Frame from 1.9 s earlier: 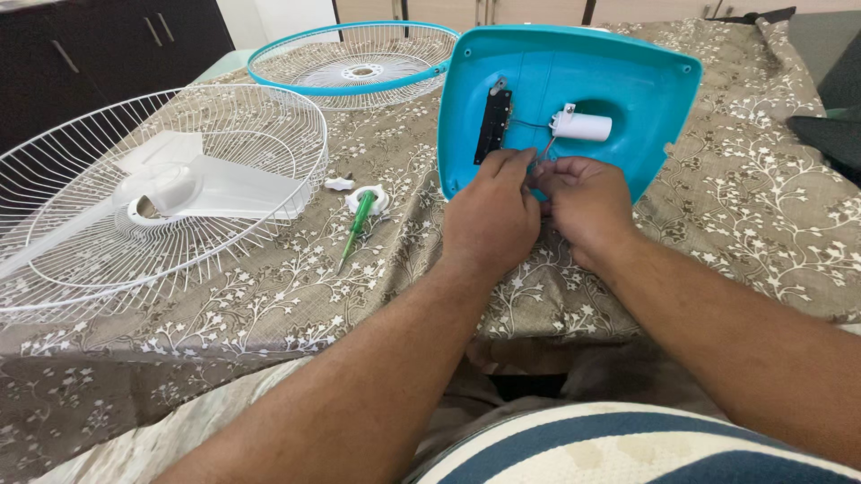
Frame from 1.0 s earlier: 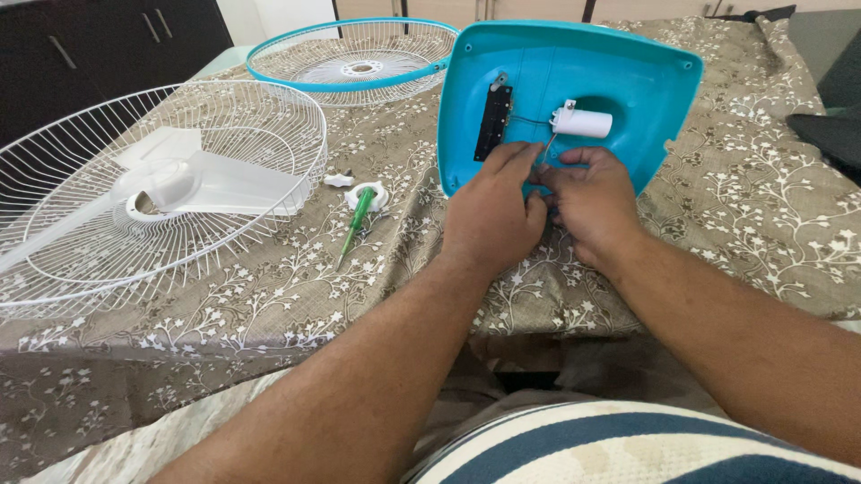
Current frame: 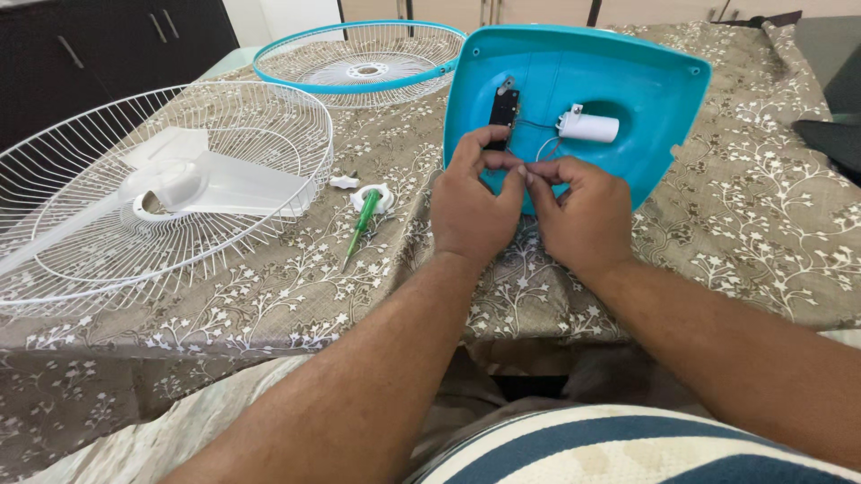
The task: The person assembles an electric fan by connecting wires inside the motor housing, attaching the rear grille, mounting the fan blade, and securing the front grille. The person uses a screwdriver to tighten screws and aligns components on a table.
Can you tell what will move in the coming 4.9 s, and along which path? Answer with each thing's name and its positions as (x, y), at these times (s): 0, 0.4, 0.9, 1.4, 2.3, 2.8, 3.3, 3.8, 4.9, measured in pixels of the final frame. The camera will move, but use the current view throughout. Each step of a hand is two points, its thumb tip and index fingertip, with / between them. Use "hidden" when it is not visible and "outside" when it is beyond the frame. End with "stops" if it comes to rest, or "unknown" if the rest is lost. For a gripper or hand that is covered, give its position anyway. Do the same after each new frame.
thin grey and red wire lead: (542, 149) (546, 145) (516, 146) (511, 148) (509, 149) (511, 155) (508, 159) stops
left hand: (519, 167)/(503, 130) (516, 165)/(491, 130) (465, 151)/(431, 115) (487, 154)/(439, 123) (497, 152)/(435, 119) (511, 169)/(437, 104) (511, 164)/(492, 165) (504, 164)/(490, 166) (506, 159)/(499, 160)
right hand: (526, 174)/(530, 172) (519, 168)/(524, 157) (524, 154)/(524, 161) (518, 154)/(513, 164) (513, 152)/(523, 150) (511, 143)/(521, 157) (508, 136)/(511, 142) (498, 136)/(504, 143) (504, 136)/(511, 150)

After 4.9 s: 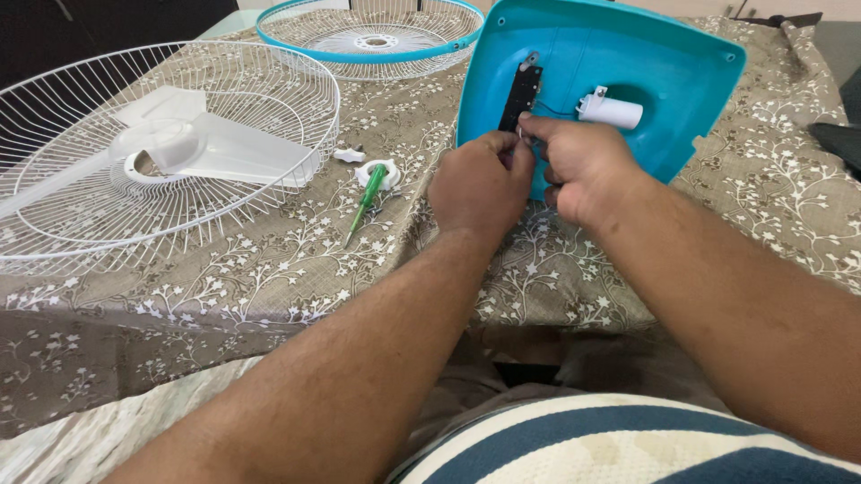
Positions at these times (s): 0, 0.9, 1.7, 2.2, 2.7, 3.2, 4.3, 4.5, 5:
green-handled screwdriver: (366, 199) (366, 199) (366, 199) (366, 199) (366, 199) (366, 199) (371, 195) (349, 191) hidden
thin grey and red wire lead: (522, 137) (524, 130) hidden hidden hidden hidden (548, 150) stops
left hand: (525, 142)/(517, 143) (521, 141)/(514, 144) (523, 141)/(514, 144) (528, 145)/(522, 148) (531, 148)/(523, 148) (534, 153)/(524, 151) (369, 226)/(352, 207) (341, 216)/(335, 204) (380, 209)/(365, 199)
right hand: (523, 118)/(529, 134) (531, 125)/(529, 104) (521, 118)/(524, 126) (529, 121)/(528, 127) (526, 123)/(526, 125) (537, 128)/(535, 129) (522, 217)/(532, 217) (523, 217)/(535, 217) (556, 185)/(564, 187)

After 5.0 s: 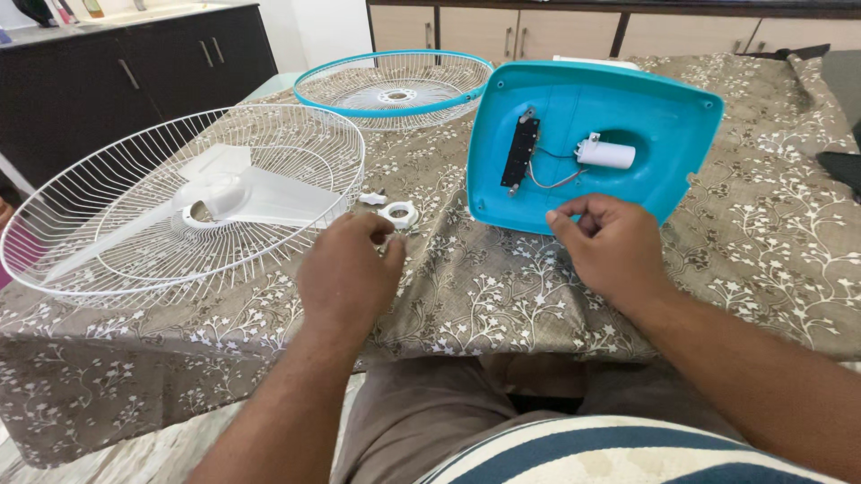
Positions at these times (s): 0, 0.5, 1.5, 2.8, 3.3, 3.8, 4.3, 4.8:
black slotted base cover: (842, 168) hidden hidden (551, 195) (561, 169) (582, 197) (594, 171) (589, 159)
left hand: (401, 241)/(388, 233) (441, 234)/(430, 230) (451, 221)/(446, 222) (432, 222)/(443, 226) (457, 207)/(466, 202) (465, 215)/(464, 211) (462, 199)/(450, 191) (474, 176)/(462, 172)
right hand: (562, 216)/(570, 217) (836, 125)/(807, 184) outside/(840, 80) (632, 210)/(623, 192) (661, 200)/(659, 184) (701, 192)/(685, 200) (680, 204)/(684, 212) (669, 187)/(703, 177)

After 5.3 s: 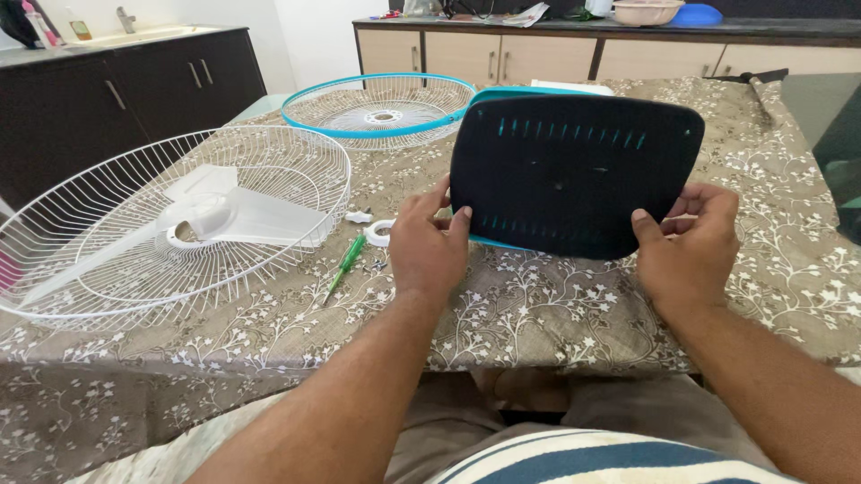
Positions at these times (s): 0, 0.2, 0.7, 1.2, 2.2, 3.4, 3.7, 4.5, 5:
teal fan body with base and motor: (518, 91) (518, 91) (518, 91) (518, 91) (518, 91) (518, 91) (518, 91) (569, 95) (572, 95)
black slotted base cover: (570, 175) (571, 175) (567, 183) (527, 206) (552, 189) (567, 178) stops
left hand: (466, 214)/(447, 176) (472, 215)/(451, 172) (463, 205)/(447, 177) (431, 125)/(432, 114) (457, 205)/(454, 164) (464, 207)/(449, 199) (467, 209)/(452, 200) (474, 210)/(448, 184) (476, 209)/(433, 169)
right hand: (638, 217)/(687, 193) (641, 217)/(685, 197) (651, 204)/(677, 201) (648, 216)/(620, 205) (648, 203)/(647, 197) (631, 211)/(676, 203) (634, 209)/(679, 194) (647, 191)/(624, 195) (633, 202)/(642, 182)

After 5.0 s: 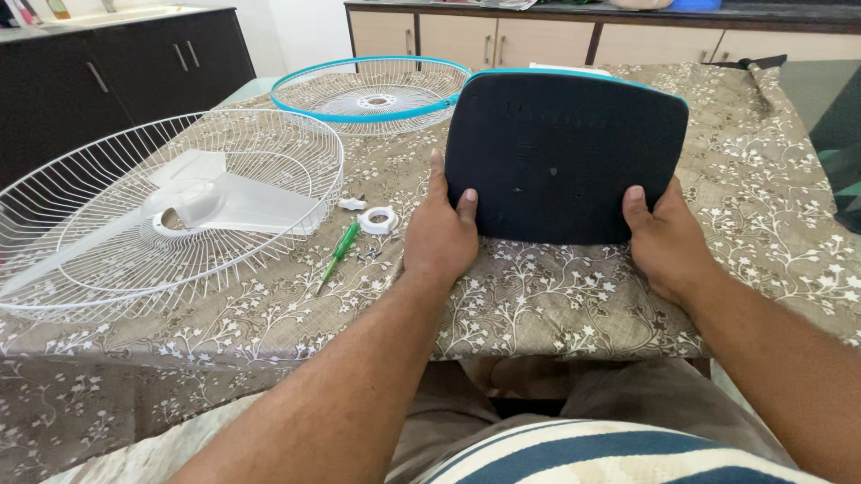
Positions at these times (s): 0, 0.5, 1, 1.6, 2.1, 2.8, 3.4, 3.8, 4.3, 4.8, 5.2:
teal fan body with base and motor: (570, 74) (572, 74) (572, 77) (574, 77) (576, 75) (569, 66) (572, 75) (569, 77) (565, 74) (582, 71) (573, 112)
black slotted base cover: (562, 160) (563, 162) (562, 161) (565, 163) (565, 162) (566, 154) (562, 160) (561, 161) (558, 158) (589, 156) (656, 157)
left hand: (470, 196)/(426, 155) (473, 197)/(452, 188) (483, 105)/(464, 65) (498, 124)/(466, 95) (499, 226)/(459, 168) (498, 213)/(455, 182) (476, 125)/(473, 120) (475, 133)/(459, 115) (476, 200)/(457, 182) (505, 212)/(479, 200) (579, 240)/(522, 186)
right hand: (630, 187)/(638, 168) (638, 180)/(629, 167) (683, 114)/(639, 116) (668, 123)/(641, 138) (594, 234)/(597, 181) (600, 214)/(615, 173) (690, 128)/(638, 122) (678, 145)/(632, 140) (617, 181)/(614, 164) (651, 169)/(687, 158) (690, 163)/(761, 151)

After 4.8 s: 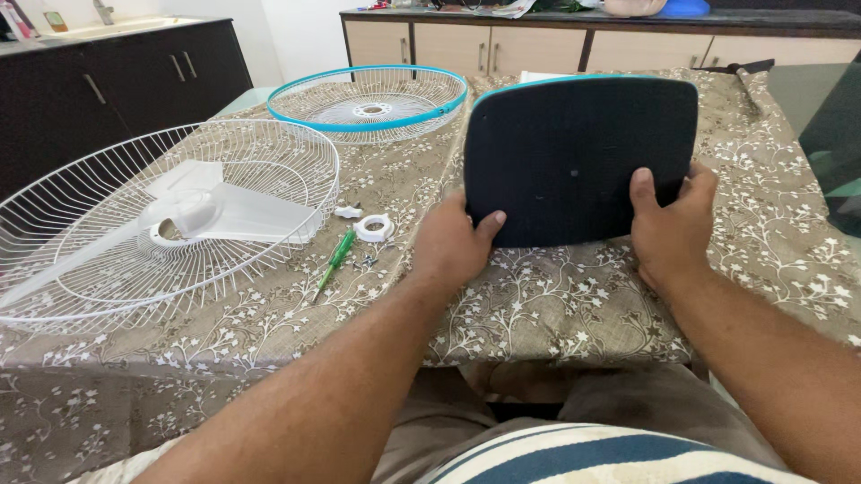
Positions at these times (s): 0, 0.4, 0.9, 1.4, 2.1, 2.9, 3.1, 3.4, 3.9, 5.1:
teal fan body with base and motor: (572, 79) (563, 119) (628, 134) (619, 135) (673, 131) (689, 130) (689, 130) (685, 133) (652, 121) (633, 141)
black slotted base cover: (580, 163) (646, 163) (701, 154) (702, 165) (760, 157) (771, 156) (771, 156) (753, 198) hidden hidden
left hand: (498, 219)/(472, 207) (571, 246)/(515, 193) (573, 248)/(583, 204) (477, 221)/(470, 207) (477, 222)/(472, 213) (476, 223)/(472, 215) (474, 222)/(472, 214) (477, 225)/(471, 217) (477, 223)/(474, 217) (485, 224)/(418, 173)
right hand: (642, 175)/(677, 163) (679, 169)/(748, 156) (620, 168)/(685, 126) (516, 231)/(532, 178) (585, 193)/(662, 148) (594, 192)/(645, 170) (593, 174)/(631, 176) (641, 115)/(621, 148) (703, 89)/(676, 128) (683, 103)/(647, 128)

